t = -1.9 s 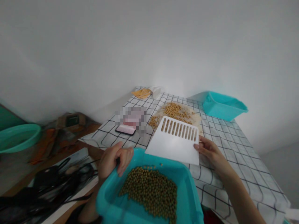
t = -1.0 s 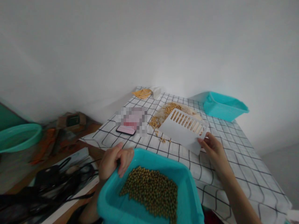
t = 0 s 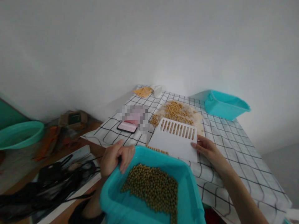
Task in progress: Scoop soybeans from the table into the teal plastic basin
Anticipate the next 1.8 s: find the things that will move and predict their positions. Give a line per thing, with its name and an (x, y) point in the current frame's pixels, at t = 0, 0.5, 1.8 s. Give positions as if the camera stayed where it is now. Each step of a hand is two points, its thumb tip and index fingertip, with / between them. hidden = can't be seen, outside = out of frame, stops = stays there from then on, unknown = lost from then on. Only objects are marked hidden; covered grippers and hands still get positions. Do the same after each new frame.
white slotted plastic scraper: (174, 139) (179, 138) (202, 144)
teal plastic basin with soybeans: (152, 187) (153, 188) (163, 196)
left hand: (122, 139)/(120, 172) (123, 140)/(122, 172) (123, 147)/(132, 178)
right hand: (192, 143)/(186, 139) (197, 144)/(191, 139) (201, 176)/(200, 152)

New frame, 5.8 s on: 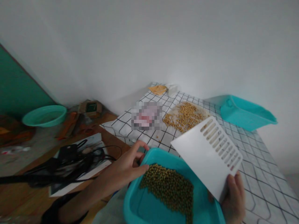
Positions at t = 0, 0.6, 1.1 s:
white slotted plastic scraper: (209, 155) (183, 134) (189, 135)
teal plastic basin with soybeans: (171, 190) (153, 184) (153, 184)
left hand: (150, 165)/(149, 153) (135, 151)/(131, 146) (136, 151)/(131, 146)
right hand: (225, 177)/(222, 166) (196, 144)/(195, 138) (206, 146)/(203, 137)

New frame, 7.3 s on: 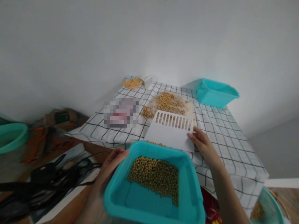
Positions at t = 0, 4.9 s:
teal plastic basin with soybeans: (155, 183) (143, 183)
left hand: (133, 156)/(123, 150) (120, 152)/(112, 153)

